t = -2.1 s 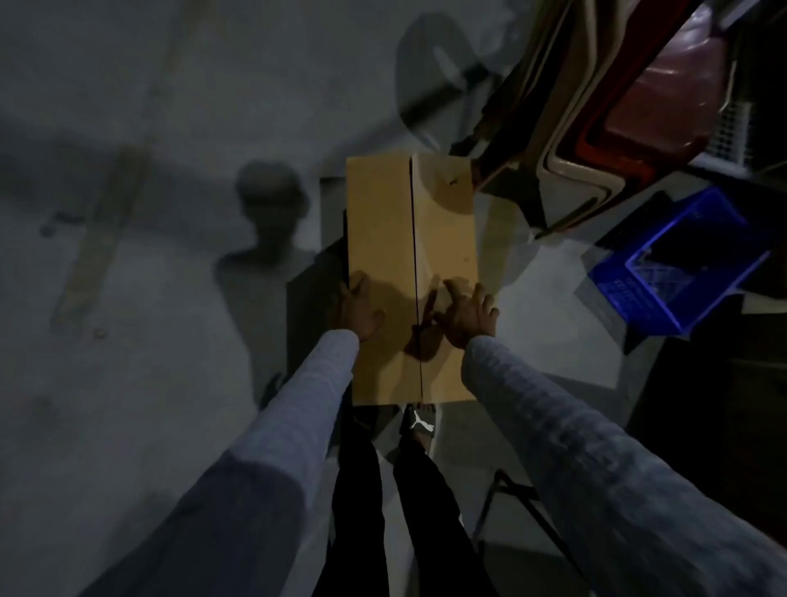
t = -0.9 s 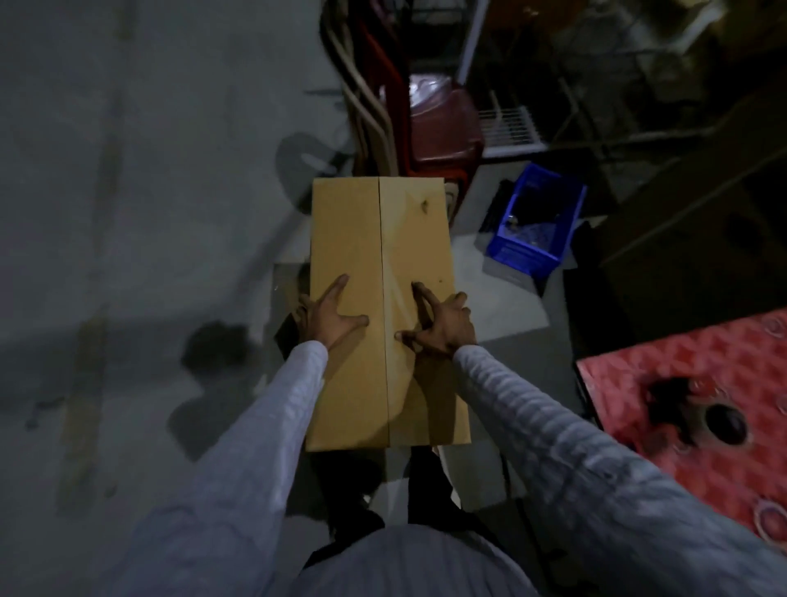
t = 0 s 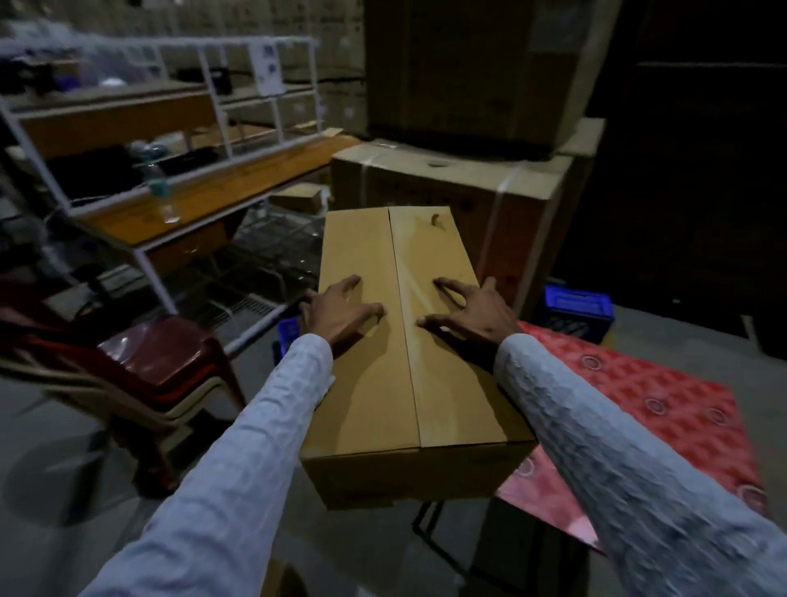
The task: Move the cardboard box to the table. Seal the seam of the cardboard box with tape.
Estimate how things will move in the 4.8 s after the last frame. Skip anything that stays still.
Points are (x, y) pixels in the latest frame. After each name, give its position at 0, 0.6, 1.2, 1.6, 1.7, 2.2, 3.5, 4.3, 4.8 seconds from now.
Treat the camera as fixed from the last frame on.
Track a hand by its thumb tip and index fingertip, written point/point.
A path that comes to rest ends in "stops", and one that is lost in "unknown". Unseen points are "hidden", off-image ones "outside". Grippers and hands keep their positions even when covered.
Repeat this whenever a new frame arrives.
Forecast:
brown cardboard box: (405, 322) (609, 367) (624, 377) (621, 374) (622, 373) (627, 358) (664, 371) (633, 375) (633, 375)
left hand: (391, 308)/(364, 276) (605, 339)/(582, 308) (615, 342)/(612, 318) (609, 345)/(623, 325) (611, 345)/(625, 326) (609, 344)/(599, 327) (531, 324)/(538, 319) (449, 387)/(424, 395) (440, 360)/(435, 382)
right hand: (425, 317)/(448, 279) (634, 358)/(669, 335) (640, 363)/(671, 347) (637, 351)/(639, 336) (636, 352)/(640, 340) (642, 344)/(642, 327) (547, 340)/(547, 330) (453, 378)/(455, 363) (449, 354)/(456, 335)

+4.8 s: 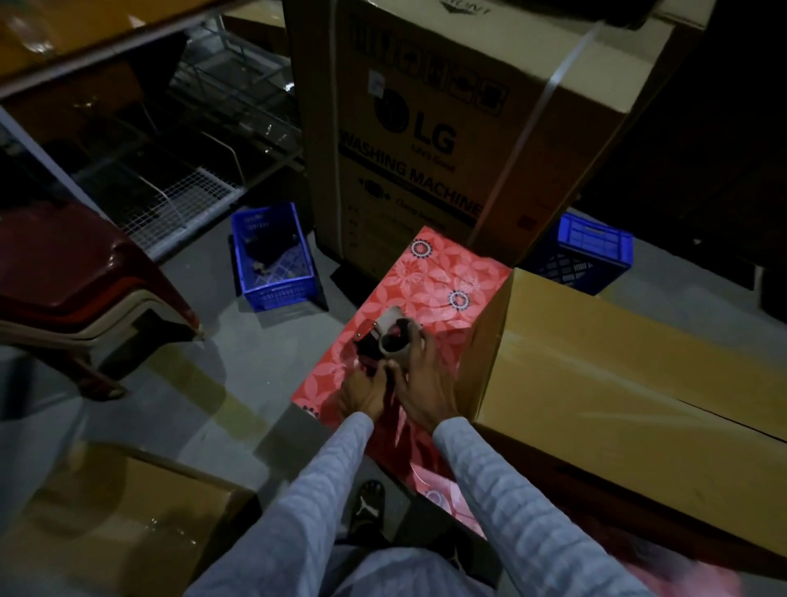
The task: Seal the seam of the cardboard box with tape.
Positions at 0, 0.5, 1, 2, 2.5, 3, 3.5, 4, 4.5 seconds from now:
red tape dispenser with clear tape roll: (387, 345) (483, 242) (676, 289) outside outside outside outside outside outside
left hand: (384, 355)/(376, 377) (454, 270)/(459, 283) (657, 282)/(636, 317) (768, 364)/(786, 406) outside outside/(763, 431) outside/(758, 434) (770, 401)/(747, 437) (781, 404)/(750, 440)
right hand: (395, 358)/(410, 326) (538, 262)/(552, 245) (698, 337)/(682, 343) outside outside outside outside outside outside

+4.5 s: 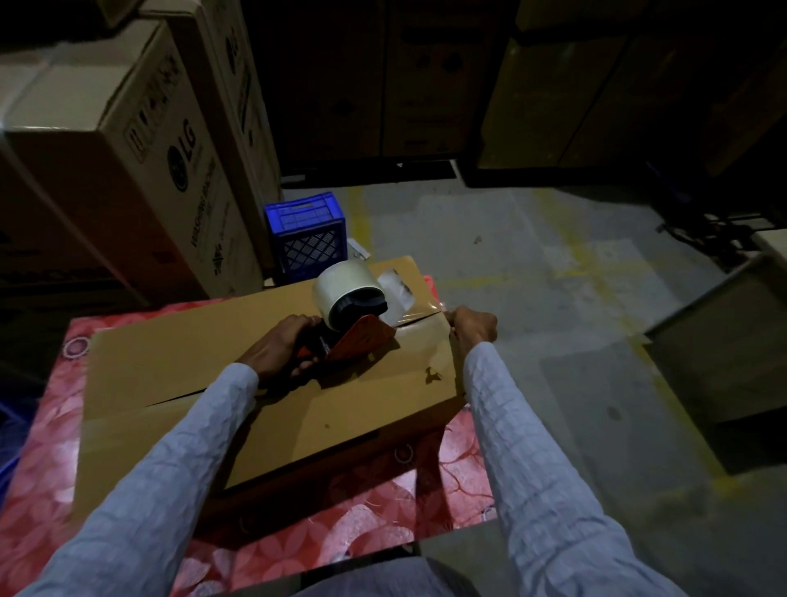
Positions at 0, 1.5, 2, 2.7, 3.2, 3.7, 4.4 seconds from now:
red tape dispenser with clear tape roll: (353, 311) (366, 303) (330, 326) (316, 336) (314, 337) (313, 340) (238, 370)
left hand: (320, 316)/(326, 355) (329, 310)/(339, 336) (289, 332)/(300, 361) (276, 352)/(284, 367) (276, 351)/(284, 369) (268, 352)/(274, 369) (179, 389)/(193, 400)
right hand: (455, 320)/(456, 322) (420, 284)/(435, 293) (433, 286)/(446, 294) (375, 339)/(364, 319) (355, 356)/(337, 310) (354, 332)/(368, 328) (360, 341)/(359, 340)

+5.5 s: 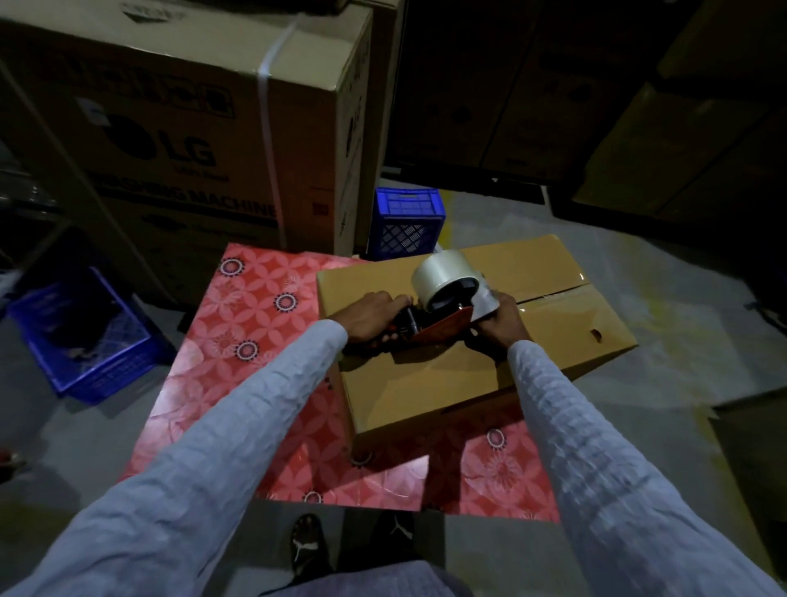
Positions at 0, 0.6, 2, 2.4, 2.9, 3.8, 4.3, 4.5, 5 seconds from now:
brown cardboard box: (465, 338) (465, 338) (465, 338) (465, 338) (465, 338) (463, 313) (471, 311) stops
red tape dispenser with clear tape roll: (443, 298) (356, 310) (375, 303) (336, 313) (324, 327) (315, 346) (326, 341) (330, 341) (317, 335)
left hand: (393, 306)/(397, 309) (326, 315)/(323, 345) (335, 322)/(336, 343) (303, 336)/(300, 359) (292, 349)/(283, 376) (277, 362)/(271, 386) (288, 353)/(282, 380) (297, 343)/(291, 367) (298, 340)/(297, 368)
right hand: (463, 308)/(470, 310) (459, 324)/(451, 320) (407, 319)/(418, 322) (412, 320)/(404, 320) (411, 321)/(404, 320) (396, 341)/(394, 322) (396, 344)/(396, 326) (354, 299)/(361, 328) (282, 318)/(342, 326)

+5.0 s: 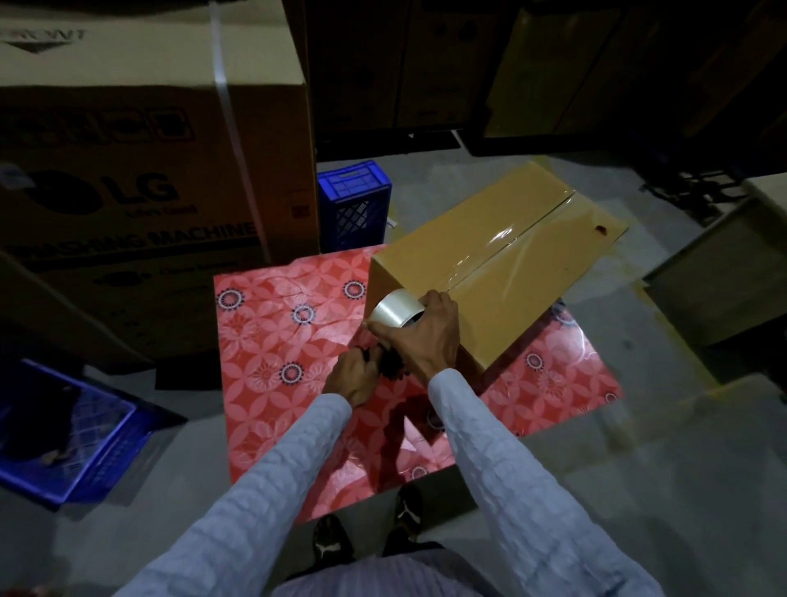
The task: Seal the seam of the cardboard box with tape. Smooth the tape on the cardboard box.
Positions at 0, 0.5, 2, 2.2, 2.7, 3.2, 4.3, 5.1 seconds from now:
red tape dispenser with clear tape roll: (393, 330) (386, 346) (342, 410) stops
left hand: (377, 341)/(376, 368) (361, 366)/(355, 396) (390, 322)/(400, 286) (393, 317)/(401, 285) (400, 317)/(407, 279) (404, 318)/(406, 283) (398, 319)/(404, 289) (398, 312)/(403, 285)
right hand: (367, 326)/(417, 313) (363, 356)/(405, 321) (412, 315)/(434, 293) (413, 310)/(438, 289) (411, 313)/(437, 293) (409, 317)/(442, 295) (421, 317)/(435, 311) (419, 327)/(440, 296)

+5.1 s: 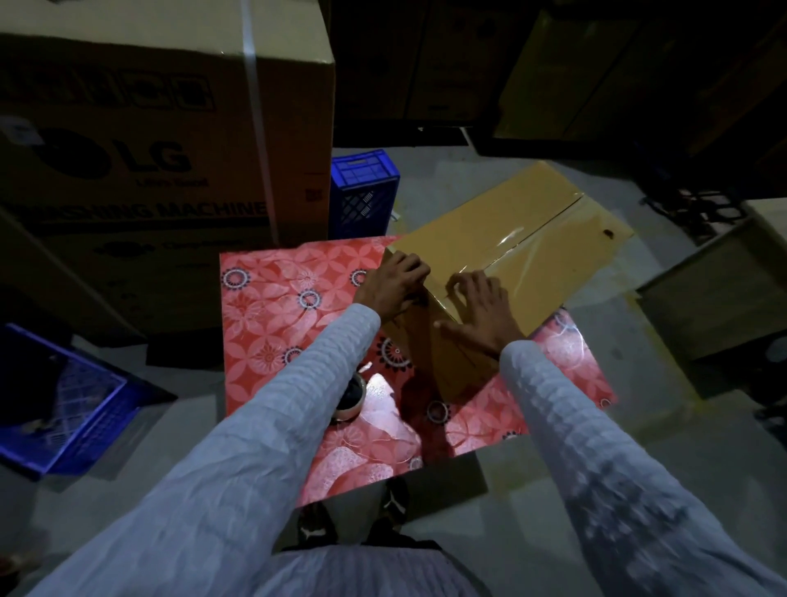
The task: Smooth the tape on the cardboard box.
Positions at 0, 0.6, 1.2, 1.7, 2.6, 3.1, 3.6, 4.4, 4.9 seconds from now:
brown cardboard box: (502, 259) (526, 294) (540, 282) (515, 300) (506, 259) (541, 272) (547, 279) (596, 290) (586, 302)
left hand: (410, 301)/(418, 275) (424, 272)/(416, 266) (427, 255)/(398, 234) (445, 250)/(414, 232) (498, 271)/(486, 251) (551, 359)/(534, 338) (552, 376)/(545, 352) (494, 365)/(501, 336) (475, 335)/(464, 319)
right hand: (433, 317)/(454, 289) (425, 295)/(430, 273) (453, 256)/(437, 232) (469, 256)/(459, 231) (536, 321)/(529, 294) (571, 363)/(556, 337) (577, 365)/(563, 350) (549, 380)/(534, 362) (506, 349)/(488, 328)

